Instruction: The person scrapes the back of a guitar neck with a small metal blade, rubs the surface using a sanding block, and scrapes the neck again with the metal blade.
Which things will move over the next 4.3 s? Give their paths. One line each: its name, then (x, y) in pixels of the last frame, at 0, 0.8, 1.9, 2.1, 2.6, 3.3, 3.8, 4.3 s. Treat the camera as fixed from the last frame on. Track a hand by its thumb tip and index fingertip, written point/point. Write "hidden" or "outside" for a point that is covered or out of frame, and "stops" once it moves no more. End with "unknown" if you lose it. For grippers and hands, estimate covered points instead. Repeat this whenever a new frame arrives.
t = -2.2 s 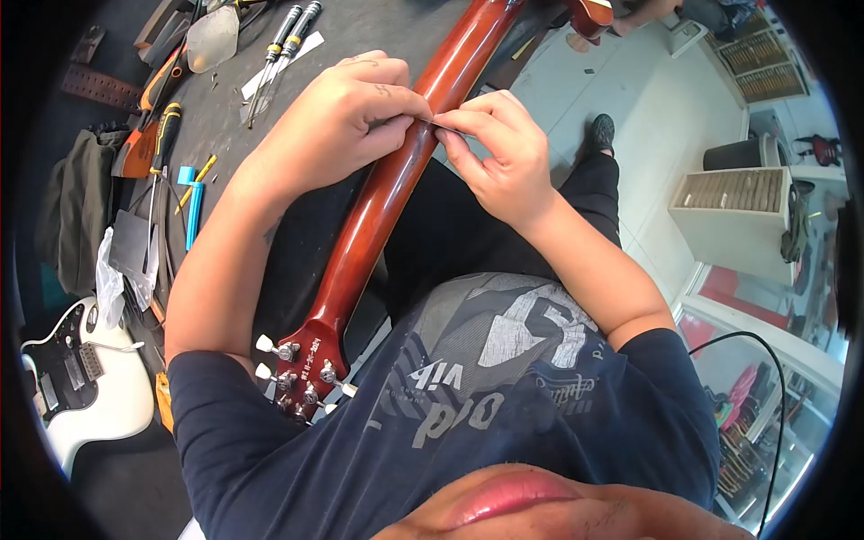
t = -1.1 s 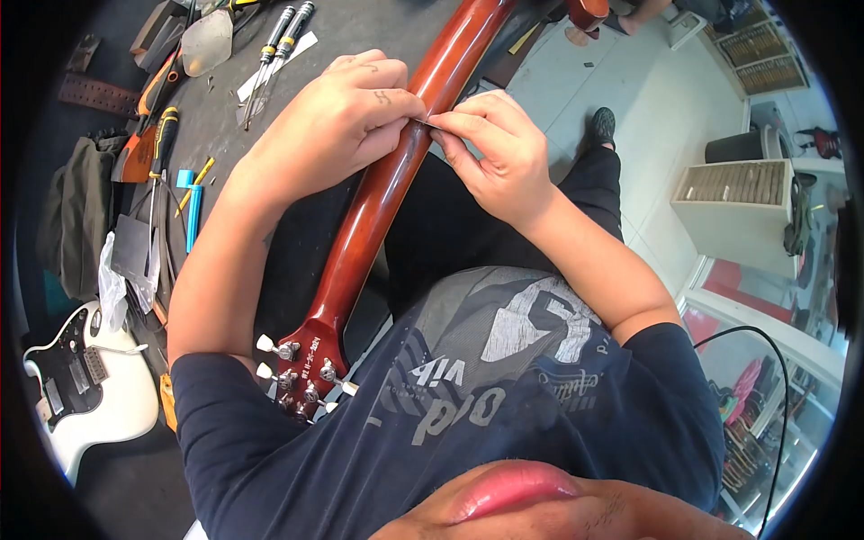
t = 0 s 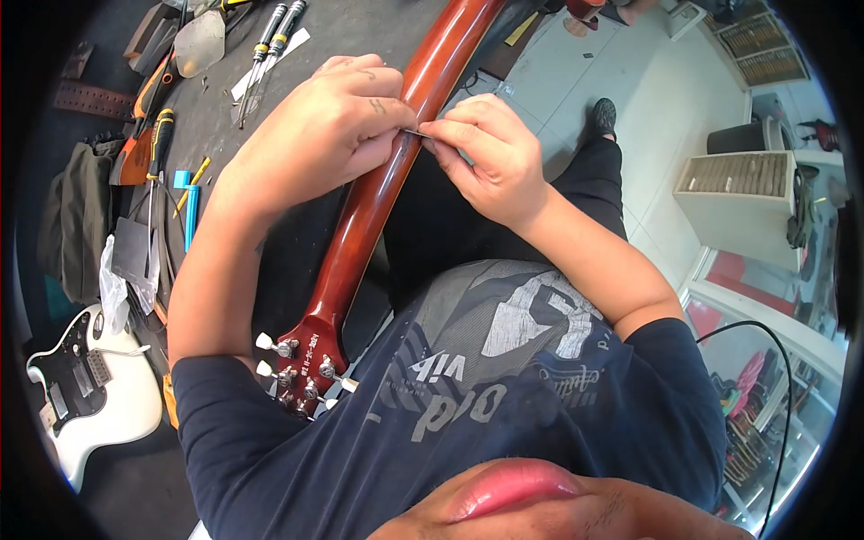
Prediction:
small flat metal blade: (413, 132) (414, 138) (418, 138) (414, 148) (418, 144) (418, 147) (415, 154) (421, 130)
left hand: (385, 132)/(409, 120) (388, 140)/(410, 123) (392, 142)/(413, 126) (390, 148)/(410, 133) (392, 148)/(413, 133) (393, 150)/(414, 136) (392, 153)/(416, 137) (392, 138)/(410, 123)
right hand: (429, 146)/(430, 130) (432, 151)/(429, 133) (431, 153)/(430, 135) (429, 161)/(428, 144) (430, 158)/(432, 140) (427, 162)/(430, 144) (428, 167)/(427, 151) (433, 145)/(433, 129)

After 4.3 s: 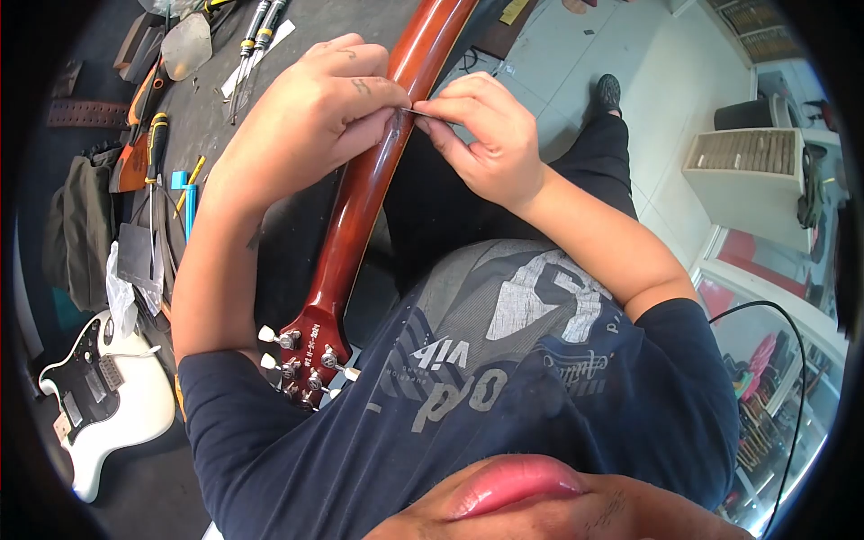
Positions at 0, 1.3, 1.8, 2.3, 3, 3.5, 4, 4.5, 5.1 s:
small flat metal blade: (410, 111) (405, 135) (405, 129) (409, 119) (406, 123) (400, 144) (406, 118) (384, 30) (374, 17)
left hand: (380, 120)/(398, 103) (376, 133)/(401, 116) (374, 132)/(402, 114) (378, 127)/(403, 110) (373, 132)/(400, 114) (370, 142)/(398, 127) (364, 119)/(390, 103) (347, 50)/(359, 35) (325, 46)/(338, 30)
right hand: (424, 125)/(422, 108) (423, 144)/(417, 127) (424, 136)/(417, 121) (425, 135)/(419, 117) (424, 138)/(418, 120) (420, 154)/(413, 137) (420, 149)/(422, 110) (421, 178)/(395, 124) (392, 166)/(375, 105)

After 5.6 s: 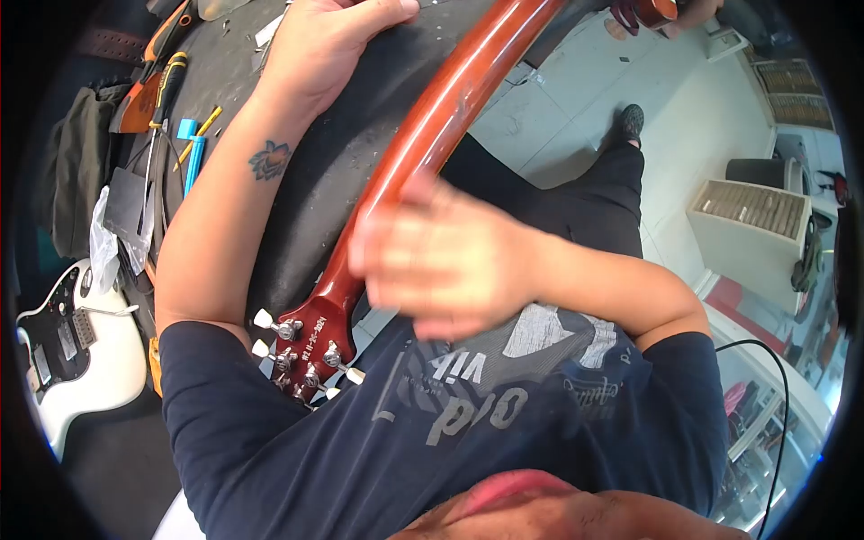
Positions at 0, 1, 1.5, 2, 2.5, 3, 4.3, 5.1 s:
small flat metal blade: (429, 3) outside (443, 3) (461, 111) (457, 112) (457, 120) (460, 118) (464, 114)
left hand: (407, 9)/outside (412, 10)/outside (409, 13)/outside (441, 94)/(453, 96) (448, 102)/(464, 102) (443, 108)/(462, 105) (445, 109)/(463, 104) (446, 103)/(465, 99)
right hand: (423, 320)/(385, 286) (457, 185)/(437, 147) (492, 143)/(461, 109) (501, 130)/(490, 111) (478, 137)/(479, 116) (475, 145)/(474, 129) (478, 142)/(477, 132) (486, 133)/(484, 121)

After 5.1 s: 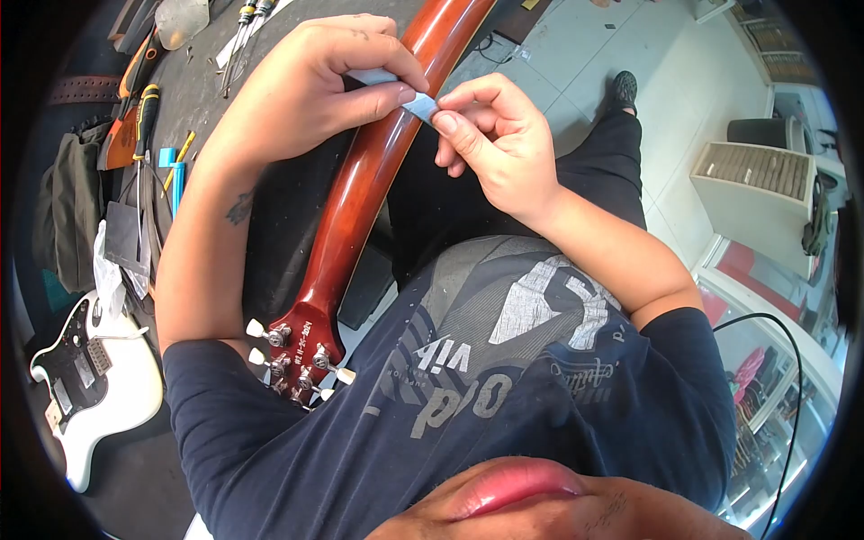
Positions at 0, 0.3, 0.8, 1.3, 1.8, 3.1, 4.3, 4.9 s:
small flat metal blade: (416, 103) (416, 102) (408, 117) (411, 119) (385, 1) (407, 14) (422, 18) (413, 58)
left hand: (395, 95)/(413, 88) (403, 92)/(417, 82) (397, 106)/(414, 97) (390, 118)/(411, 105) outside outside (362, 11)/(386, 2) (406, 54)/(412, 45)
right hand: (443, 119)/(441, 107) (439, 124)/(441, 109) (427, 145)/(433, 130) (426, 146)/(435, 133) (435, 82)/(435, 107) (423, 111)/(418, 139) (434, 61)/(449, 71) (445, 73)/(451, 65)

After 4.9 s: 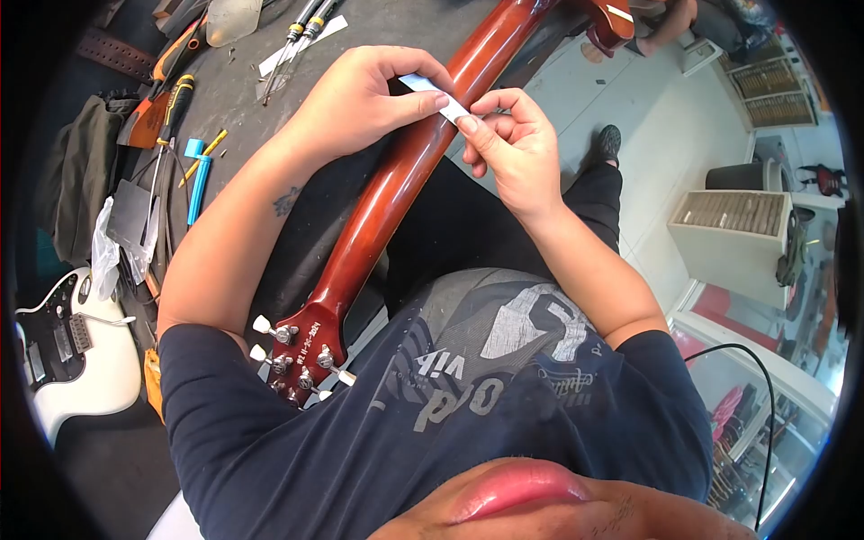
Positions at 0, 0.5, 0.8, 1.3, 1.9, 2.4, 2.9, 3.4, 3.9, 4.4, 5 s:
small flat metal blade: (443, 103) (432, 36) (436, 42) (436, 45) (454, 94) (447, 99) (450, 98) stops
left hand: (439, 98)/(442, 92) (386, 32)/(397, 26) (389, 29)/(396, 25) (392, 31)/(398, 26) (419, 69)/(432, 68) (436, 89)/(442, 84) (439, 91)/(445, 84) stops
right hand: (467, 119)/(471, 113) (459, 146)/(460, 107) (458, 167)/(439, 129) (456, 170)/(436, 130) (514, 110)/(497, 101) (463, 112)/(464, 102) (464, 113)/(466, 105) (463, 115)/(465, 106) (462, 118)/(465, 109) stops

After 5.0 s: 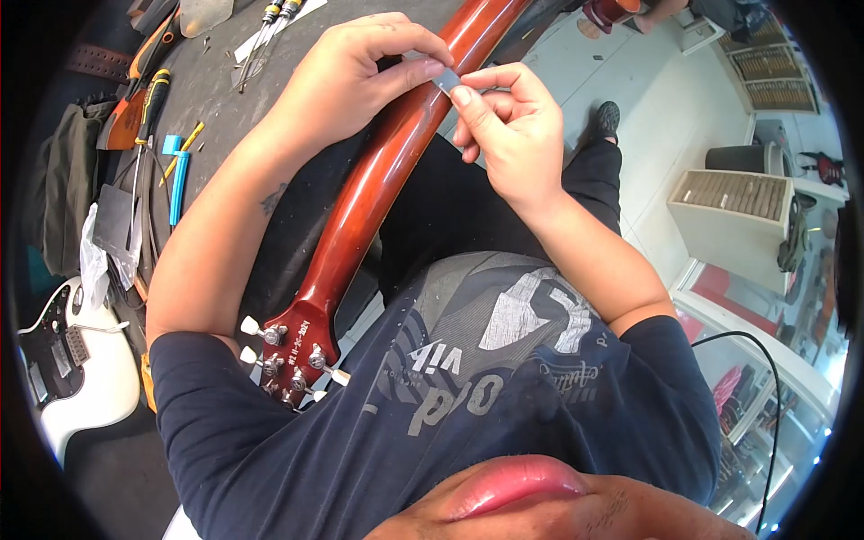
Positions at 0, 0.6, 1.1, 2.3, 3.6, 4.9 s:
small flat metal blade: (443, 78) (443, 79) (443, 80) (445, 77) (431, 100) (439, 91)
left hand: (432, 69)/(438, 58) (429, 70)/(438, 59) (429, 72)/(437, 61) (433, 68)/(439, 57) (420, 88)/(430, 81) (422, 83)/(434, 75)
right hand: (456, 94)/(461, 87) (456, 96)/(462, 90) (457, 96)/(460, 90) (458, 91)/(462, 82) (442, 120)/(449, 107) (451, 111)/(455, 98)

